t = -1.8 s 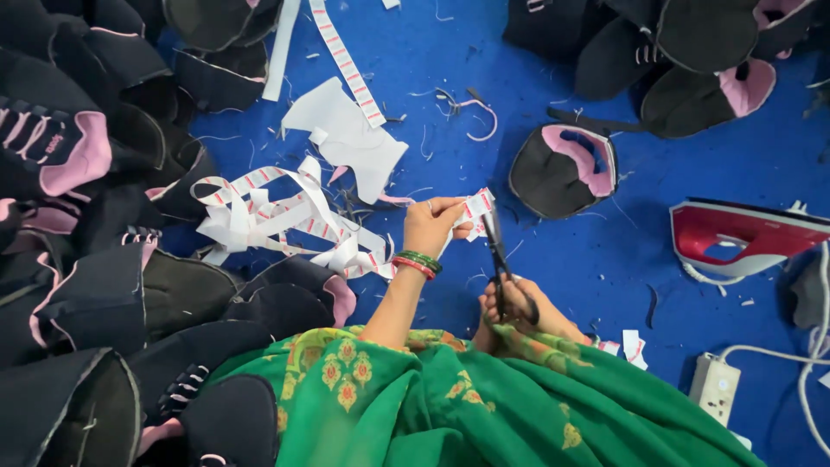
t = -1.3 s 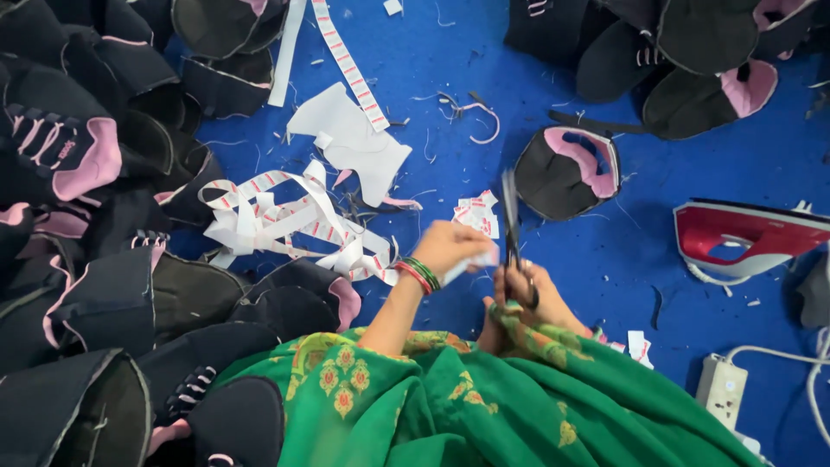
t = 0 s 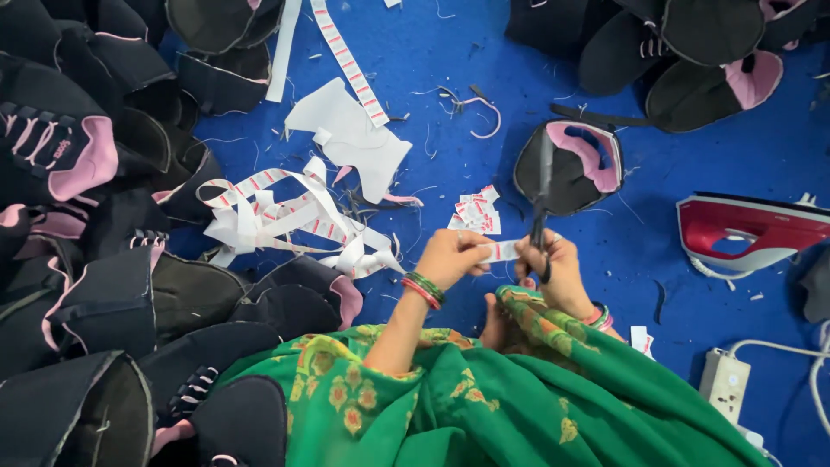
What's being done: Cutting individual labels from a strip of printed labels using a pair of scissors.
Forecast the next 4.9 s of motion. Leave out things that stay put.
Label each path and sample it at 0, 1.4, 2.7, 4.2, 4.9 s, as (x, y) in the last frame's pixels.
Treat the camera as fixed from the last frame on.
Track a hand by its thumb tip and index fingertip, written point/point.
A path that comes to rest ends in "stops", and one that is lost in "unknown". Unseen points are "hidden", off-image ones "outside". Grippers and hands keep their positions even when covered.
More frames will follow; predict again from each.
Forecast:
black-handled scissors: (541, 214) (543, 212) (512, 248) (503, 262) (522, 219)
long white strip of red-printed labels: (498, 250) (479, 238) (467, 204) (472, 202) (491, 247)
left hand: (490, 251)/(495, 248) (471, 242)/(477, 236) (455, 206)/(457, 202) (467, 200)/(466, 196) (488, 245)/(499, 242)
right hand: (518, 247)/(519, 251) (521, 239)/(521, 244) (517, 266)/(503, 282) (506, 285)/(494, 289) (506, 249)/(504, 253)

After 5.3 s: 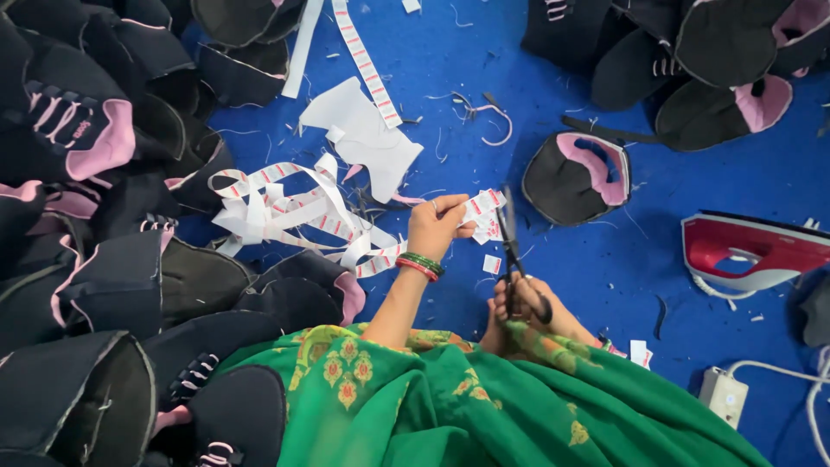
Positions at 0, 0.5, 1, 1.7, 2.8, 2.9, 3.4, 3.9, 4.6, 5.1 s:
black-handled scissors: (512, 256) (500, 262) (540, 217) (505, 261) (499, 260) (499, 260) (544, 217) (495, 261) (574, 192) (618, 154)
long white strip of red-printed labels: (476, 206) (479, 213) (506, 251) (485, 216) (478, 214) (479, 214) (502, 254) (476, 212) (491, 243) (565, 224)
left hand: (461, 205)/(466, 197) (468, 209)/(476, 202) (495, 255)/(501, 248) (479, 211)/(482, 205) (474, 210)/(476, 205) (475, 211)/(478, 206) (490, 255)/(489, 253) (469, 210)/(470, 205) (488, 242)/(499, 235) (581, 263)/(558, 196)
right hand: (516, 273)/(503, 285) (498, 295)/(495, 298) (518, 249)/(517, 254) (507, 295)/(500, 299) (500, 292)/(493, 295) (499, 291)/(497, 296) (523, 252)/(525, 255) (496, 295)/(491, 299) (546, 228)/(544, 233) (553, 236)/(554, 216)

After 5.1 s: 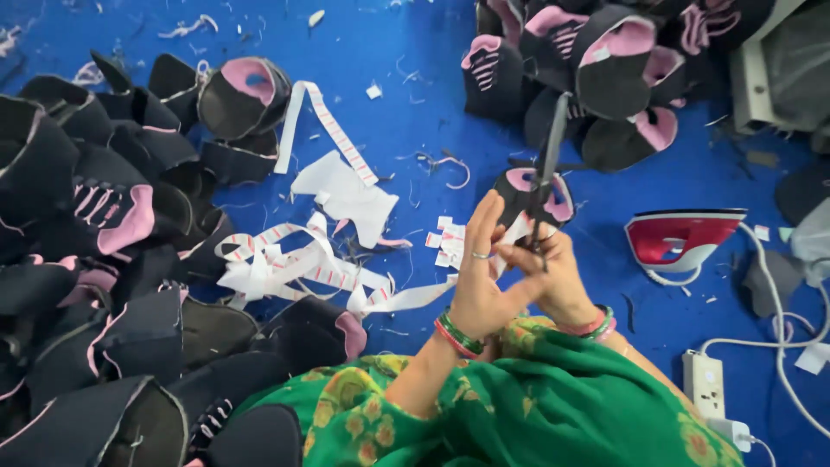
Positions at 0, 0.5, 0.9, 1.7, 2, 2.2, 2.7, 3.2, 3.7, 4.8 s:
black-handled scissors: (543, 179) (628, 184) (700, 188) (550, 192) (549, 189) (531, 198) (539, 220) (503, 265) (487, 283) (486, 288)
long white strip of red-printed labels: (514, 233) (489, 194) (377, 186) (492, 232) (479, 249) (476, 255) (490, 264) (462, 226) (465, 235) (454, 244)
left hand: (527, 255)/(497, 207) (270, 221)/(273, 209) (96, 258)/(52, 205) (478, 257)/(495, 232) (447, 274)/(469, 252) (491, 269)/(479, 216) (478, 253)/(478, 252) (450, 228)/(452, 226) (458, 232)/(459, 228) (457, 247)/(458, 242)
right hand: (511, 250)/(508, 234) (829, 176)/(821, 167) (701, 192)/(678, 181) (539, 230)/(514, 236) (500, 238)/(505, 231) (490, 250)/(492, 244) (512, 260)/(510, 262) (516, 284)/(491, 298) (488, 322)/(482, 324) (491, 328)/(481, 329)

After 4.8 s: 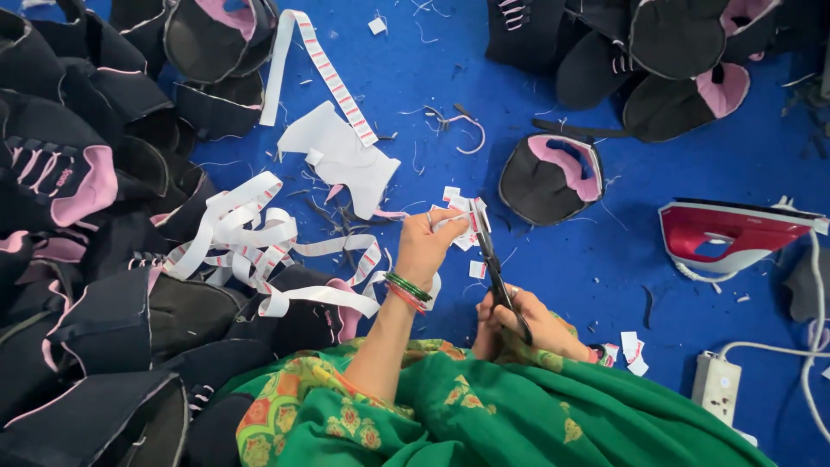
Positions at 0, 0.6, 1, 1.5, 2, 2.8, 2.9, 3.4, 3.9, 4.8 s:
black-handled scissors: (493, 267) (537, 215) (502, 265) (490, 265) (540, 229) (506, 253) (518, 244) (512, 237) (484, 256) (495, 261)
long white strip of red-printed labels: (460, 217) (490, 263) (463, 215) (461, 217) (472, 201) (484, 213) (477, 221) (451, 199) (462, 208) (475, 208)
left hand: (464, 222)/(466, 215) (482, 266)/(487, 265) (454, 217)/(455, 210) (457, 219)/(459, 217) (456, 210)/(461, 196) (477, 210)/(483, 205) (478, 220)/(481, 218) (441, 202)/(444, 198) (456, 211)/(458, 207) (466, 208)/(471, 201)
right hand: (494, 314)/(484, 310) (511, 256)/(509, 261) (512, 292)/(496, 298) (487, 300)/(488, 306) (537, 257)/(520, 270) (502, 293)/(505, 300) (506, 281)/(507, 290) (519, 263)/(496, 279) (483, 293)/(482, 298) (498, 301)/(481, 300)

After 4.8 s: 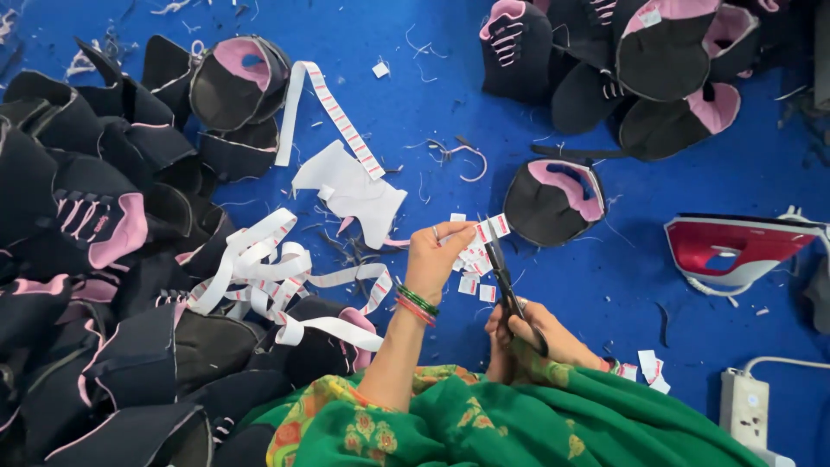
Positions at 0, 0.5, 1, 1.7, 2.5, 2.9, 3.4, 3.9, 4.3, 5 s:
black-handled scissors: (504, 283) (518, 261) (520, 276) (533, 244) (496, 283) (545, 228) (497, 285) (509, 269) (528, 248) (502, 273)
long white strip of red-printed labels: (481, 232) (479, 254) (478, 227) (502, 281) (476, 237) (500, 268) (474, 233) (477, 244) (455, 230) (469, 240)
left hand: (473, 232)/(477, 226) (480, 257)/(482, 254) (466, 234)/(468, 230) (505, 275)/(510, 278) (469, 238)/(470, 235) (492, 280)/(496, 275) (467, 235)/(468, 230) (472, 245)/(471, 244) (449, 238)/(451, 233) (460, 238)/(462, 236)
right hand: (510, 323)/(494, 322) (504, 298)/(503, 304) (530, 303)/(509, 315) (511, 278)/(510, 286) (496, 324)/(493, 324) (519, 268)/(517, 272) (505, 326)/(491, 322) (498, 306)/(493, 309) (525, 272)/(508, 285) (494, 308)/(496, 314)

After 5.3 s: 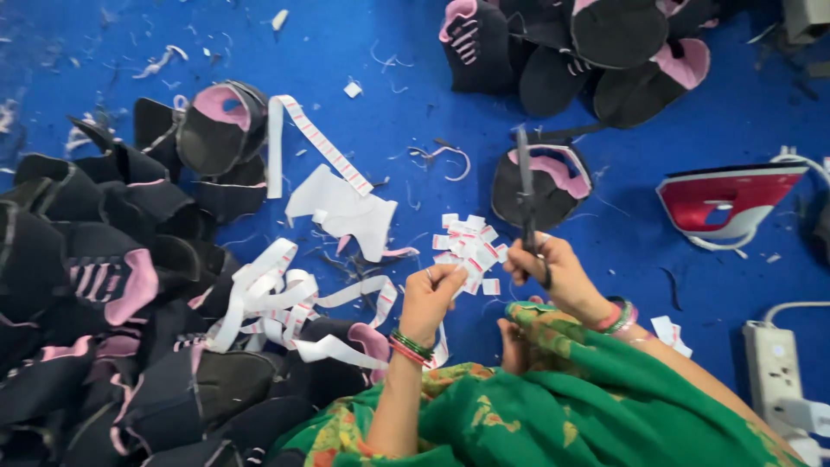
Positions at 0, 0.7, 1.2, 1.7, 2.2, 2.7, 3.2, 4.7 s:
black-handled scissors: (528, 211) (487, 276) (528, 217) (505, 278) (507, 277) (511, 253) (499, 276) (491, 278)
long white strip of red-printed labels: (467, 266) (455, 231) (485, 272) (457, 230) (481, 229) (480, 266) (458, 228) (458, 233)
left hand: (463, 274)/(467, 272) (448, 237)/(450, 231) (472, 279)/(473, 279) (447, 231)/(450, 226) (469, 226)/(473, 223) (476, 258)/(475, 255) (447, 230)/(449, 225) (448, 236)/(451, 233)
right hand: (514, 252)/(514, 259) (496, 318)/(497, 322) (511, 255)/(509, 259) (517, 315)/(502, 320) (513, 320)/(503, 319) (501, 292)/(503, 301) (513, 307)/(493, 311) (498, 316)/(499, 320)

